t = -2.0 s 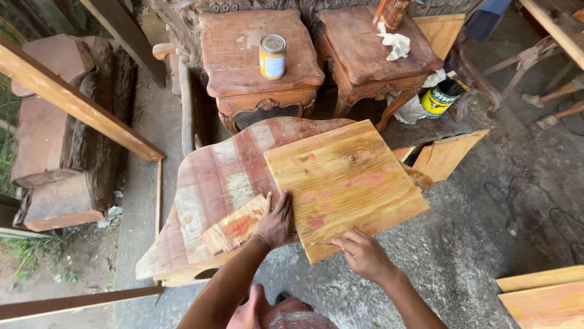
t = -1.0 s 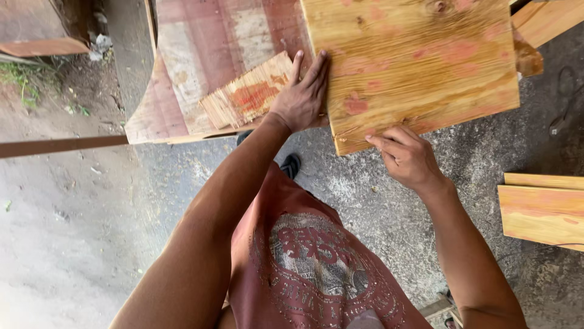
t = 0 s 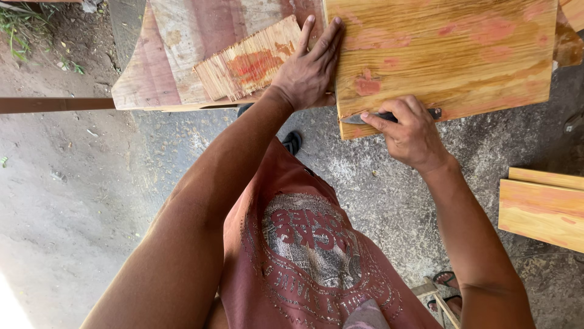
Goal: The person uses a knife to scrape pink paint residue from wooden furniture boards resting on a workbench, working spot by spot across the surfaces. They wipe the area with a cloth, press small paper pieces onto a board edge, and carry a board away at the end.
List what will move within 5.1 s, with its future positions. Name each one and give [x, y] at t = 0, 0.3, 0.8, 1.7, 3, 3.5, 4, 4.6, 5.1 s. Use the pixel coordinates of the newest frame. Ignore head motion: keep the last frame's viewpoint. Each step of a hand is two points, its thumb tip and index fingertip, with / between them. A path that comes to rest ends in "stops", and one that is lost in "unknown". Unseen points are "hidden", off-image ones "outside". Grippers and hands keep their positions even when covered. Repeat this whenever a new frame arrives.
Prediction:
small dark-handled knife: [388, 116] [396, 114] [391, 112] [411, 98] [392, 134] [377, 144] [402, 136] [401, 100] [401, 115]
left hand: [340, 101]/[338, 39] [345, 100]/[342, 38] [342, 98]/[339, 39] [337, 100]/[336, 40] [336, 103]/[332, 40] [331, 96]/[327, 38] stops
right hand: [382, 123]/[361, 117] [393, 115]/[374, 118] [385, 117]/[365, 116] [399, 105]/[382, 104] [386, 138]/[374, 118] [369, 143]/[358, 126] [394, 139]/[382, 124] [390, 107]/[375, 110] [397, 120]/[377, 117]

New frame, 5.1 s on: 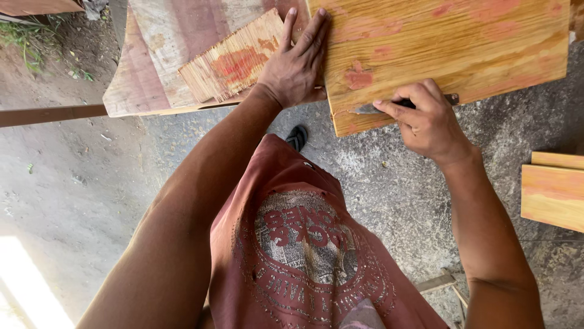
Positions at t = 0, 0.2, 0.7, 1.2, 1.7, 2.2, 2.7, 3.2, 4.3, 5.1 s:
small dark-handled knife: [403, 103] [403, 103] [400, 121] [418, 100] [412, 161] [381, 164] [349, 198] [388, 192] [558, 182] outside
small orange-stained plywood scrap: [234, 59] [234, 59] [234, 59] [234, 59] [234, 59] [234, 59] [234, 59] [234, 59] [234, 59] [220, 55]
left hand: [335, 91]/[321, 30] [335, 89]/[321, 29] [332, 91]/[324, 28] [333, 81]/[320, 23] [345, 92]/[367, 58] [218, 174]/[219, 171] [237, 170]/[236, 168] [295, 170]/[290, 167] [455, 122]/[454, 118] [211, 84]/[150, 44]
right hand: [399, 110]/[378, 108] [398, 108]/[374, 108] [392, 125]/[380, 112] [413, 109]/[402, 97] [420, 175]/[416, 162] [392, 177]/[385, 165] [356, 206]/[355, 195] [390, 203]/[392, 192] [552, 197]/[563, 184] outside

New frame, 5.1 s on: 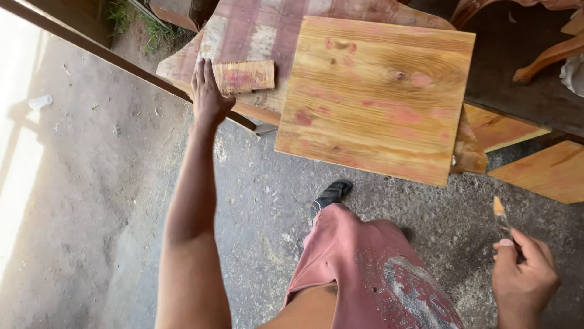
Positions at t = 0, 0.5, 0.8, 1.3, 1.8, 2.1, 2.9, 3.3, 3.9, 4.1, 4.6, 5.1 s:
small dark-handled knife: [506, 233] [506, 275] [553, 319] outside outside outside outside outside outside outside outside outside
small orange-stained plywood scrap: [239, 78] [211, 51] [403, 69] outside outside outside outside outside outside outside outside outside
left hand: [233, 99]/[208, 56] [211, 98]/[185, 82] [353, 130]/[349, 102] outside/[583, 229] outside outside outside outside outside outside outside outside
right hand: [506, 244]/[508, 237] [503, 282]/[512, 273] [550, 328]/[560, 322] outside outside outside outside outside outside outside outside outside

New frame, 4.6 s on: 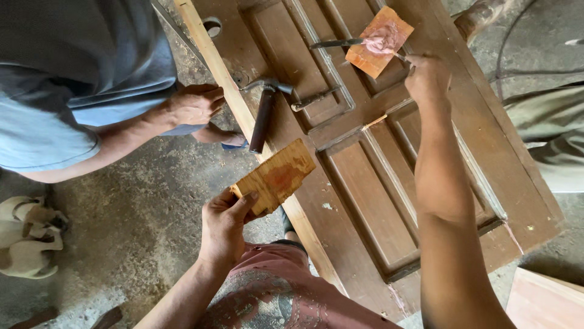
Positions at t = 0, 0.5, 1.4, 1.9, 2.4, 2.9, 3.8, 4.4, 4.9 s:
small dark-handled knife: [405, 59] [397, 63] [394, 68] [220, 242] outside outside outside outside outside
small orange-stained plywood scrap: [275, 177] [281, 182] [267, 197] [183, 285] outside outside outside outside outside
left hand: [253, 194]/[259, 188] [260, 195]/[266, 190] [247, 215]/[253, 207] [177, 319]/[177, 304] outside outside outside outside outside
right hand: [411, 65]/[403, 55] [409, 66]/[398, 57] [402, 73]/[392, 65] [232, 236]/[219, 237] outside outside outside outside outside

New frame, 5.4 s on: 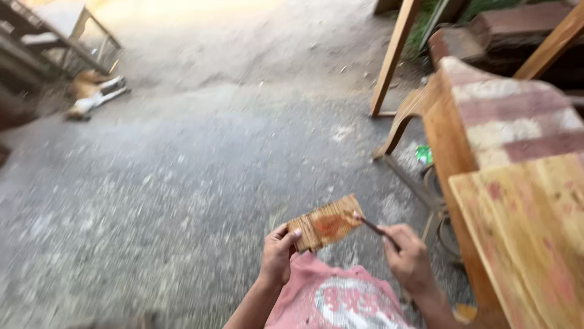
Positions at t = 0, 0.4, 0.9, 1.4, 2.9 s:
small dark-handled knife: [380, 232] [404, 188] [456, 169] [442, 169] [440, 166]
small orange-stained plywood scrap: [324, 224] [352, 158] [436, 133] [453, 156] [457, 157]
left hand: [297, 236]/[303, 227] [322, 157]/[327, 154] [410, 116]/[416, 110] [413, 145]/[448, 126] [415, 146]/[450, 130]
right hand: [385, 239]/[381, 226] [407, 200]/[408, 186] [450, 180]/[462, 168] [432, 170]/[445, 164] [439, 178]/[445, 165]

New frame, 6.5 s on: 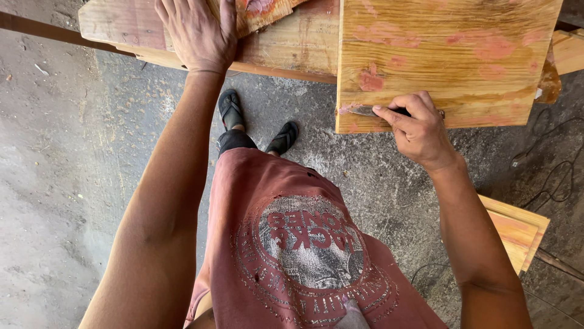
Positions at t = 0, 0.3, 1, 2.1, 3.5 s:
small dark-handled knife: [391, 111] [389, 122] [387, 134] [387, 132] [402, 111]
right hand: [396, 118]/[377, 110] [394, 126]/[379, 117] [390, 147]/[386, 127] [397, 152]/[391, 131] [389, 130]/[394, 121]

